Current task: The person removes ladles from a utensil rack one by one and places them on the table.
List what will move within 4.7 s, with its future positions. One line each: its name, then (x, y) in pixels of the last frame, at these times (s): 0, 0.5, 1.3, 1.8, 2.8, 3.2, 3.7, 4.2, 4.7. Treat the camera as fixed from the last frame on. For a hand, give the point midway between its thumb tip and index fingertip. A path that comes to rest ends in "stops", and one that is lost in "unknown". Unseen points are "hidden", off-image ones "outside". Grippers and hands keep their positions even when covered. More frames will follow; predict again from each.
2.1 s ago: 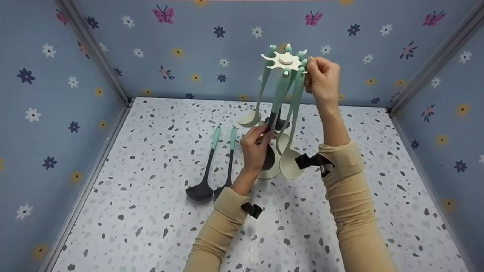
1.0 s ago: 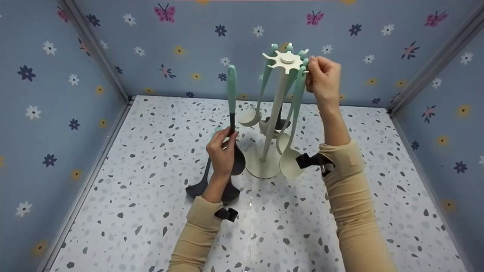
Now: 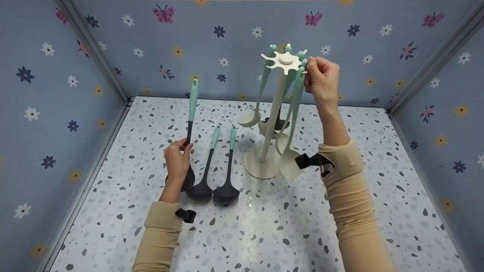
black ladle with mint handle: (189, 136) (183, 143) (188, 153) (189, 156) (190, 157) (187, 162) stops
left hand: (186, 137) (178, 147) (180, 158) (180, 160) (181, 157) (188, 141) (212, 119) (234, 106) (248, 98)

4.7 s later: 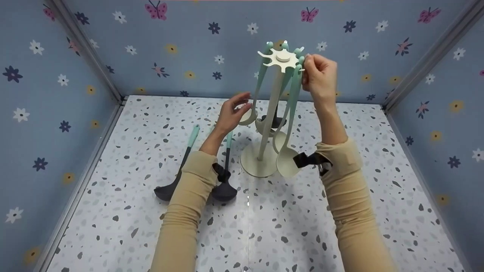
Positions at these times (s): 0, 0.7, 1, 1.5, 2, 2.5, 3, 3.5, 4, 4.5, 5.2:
cream ladle with mint handle: (257, 90) (257, 90) (257, 90) (256, 90) (253, 85) (237, 88) (210, 96) (185, 111) (167, 127) (162, 140) (164, 149)
left hand: (245, 97) (253, 94) (253, 95) (251, 94) (249, 91) (232, 91) (205, 98) (181, 110) (162, 124) (156, 138) (157, 148)

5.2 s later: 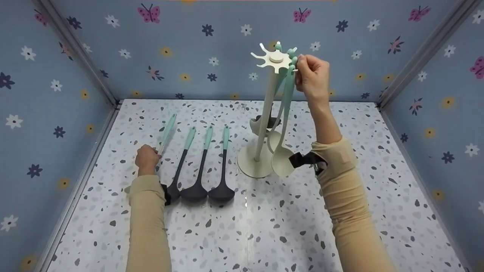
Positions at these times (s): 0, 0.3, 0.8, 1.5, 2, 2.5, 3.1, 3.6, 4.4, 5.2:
cream ladle with mint handle: (160, 153) (161, 154) (161, 156) (162, 156) (160, 163) stops
left hand: (153, 151) (152, 154) (151, 157) (151, 155) (163, 141) (187, 121) (223, 95) (248, 66) (260, 53) (261, 56)

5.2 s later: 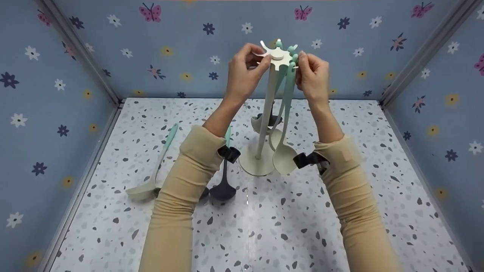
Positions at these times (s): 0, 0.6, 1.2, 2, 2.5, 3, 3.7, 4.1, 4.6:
cream ladle with mint handle: (286, 122) (286, 122) (286, 122) (287, 121) (287, 121) (295, 119) (303, 131) (298, 143) (293, 154)
right hand: (293, 60) (291, 80) (279, 116) (276, 132) (277, 131) (283, 130) (293, 140) (290, 150) (288, 159)

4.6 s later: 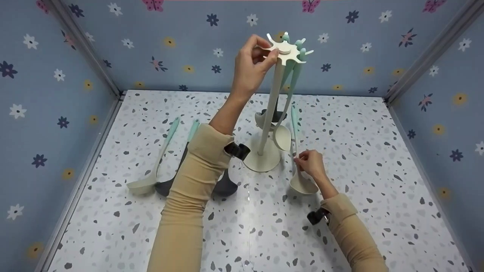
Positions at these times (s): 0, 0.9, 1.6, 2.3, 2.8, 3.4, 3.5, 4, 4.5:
right hand: (291, 156) (288, 162) (288, 163) (289, 162) (290, 152) (284, 132) (284, 130) (280, 116) (278, 110)

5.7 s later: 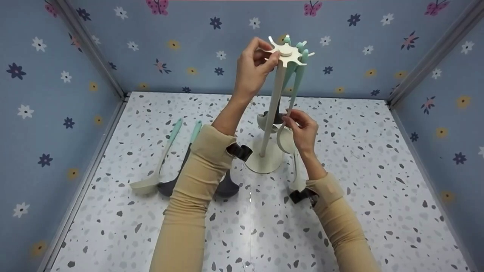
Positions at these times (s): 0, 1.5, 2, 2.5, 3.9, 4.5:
cream ladle with mint handle: (291, 104) (316, 121) (323, 136) (324, 148) (321, 161) (321, 162)
right hand: (281, 111) (307, 124) (314, 137) (317, 147) (316, 160) (315, 161)

